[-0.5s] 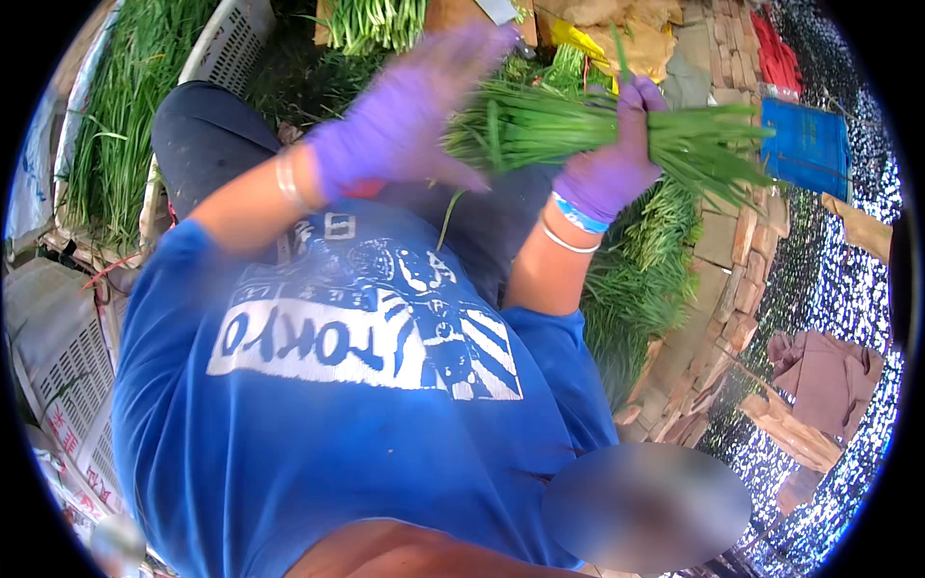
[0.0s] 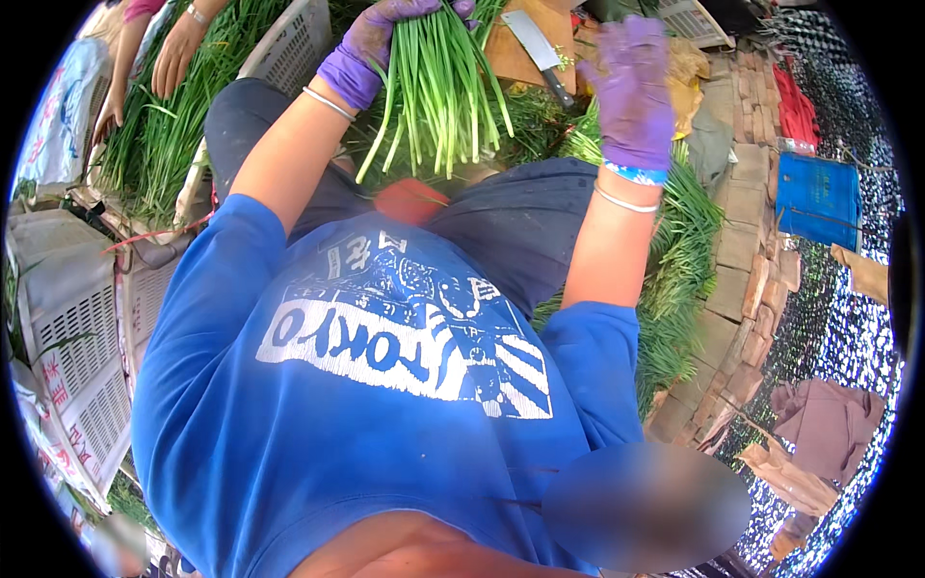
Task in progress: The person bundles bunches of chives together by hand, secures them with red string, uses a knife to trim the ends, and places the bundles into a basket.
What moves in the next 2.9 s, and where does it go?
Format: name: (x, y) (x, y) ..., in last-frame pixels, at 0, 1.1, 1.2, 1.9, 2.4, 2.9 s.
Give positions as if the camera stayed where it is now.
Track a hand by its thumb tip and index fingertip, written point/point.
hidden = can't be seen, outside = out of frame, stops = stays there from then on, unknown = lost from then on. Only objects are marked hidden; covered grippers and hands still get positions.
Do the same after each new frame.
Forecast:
bunch of green chives: (434, 58) (418, 87) (412, 86) (385, 77) (387, 76) (334, 71)
left hand: outside (445, 50)/(438, 24) (439, 45)/(429, 20) (394, 28)/(387, 7) (407, 35)/(398, 17) (347, 41)/(336, 34)
right hand: (646, 48)/(637, 24) (463, 124)/(466, 113) (458, 130)/(479, 109) (431, 154)/(438, 152) (412, 135)/(407, 126) (454, 202)/(476, 136)

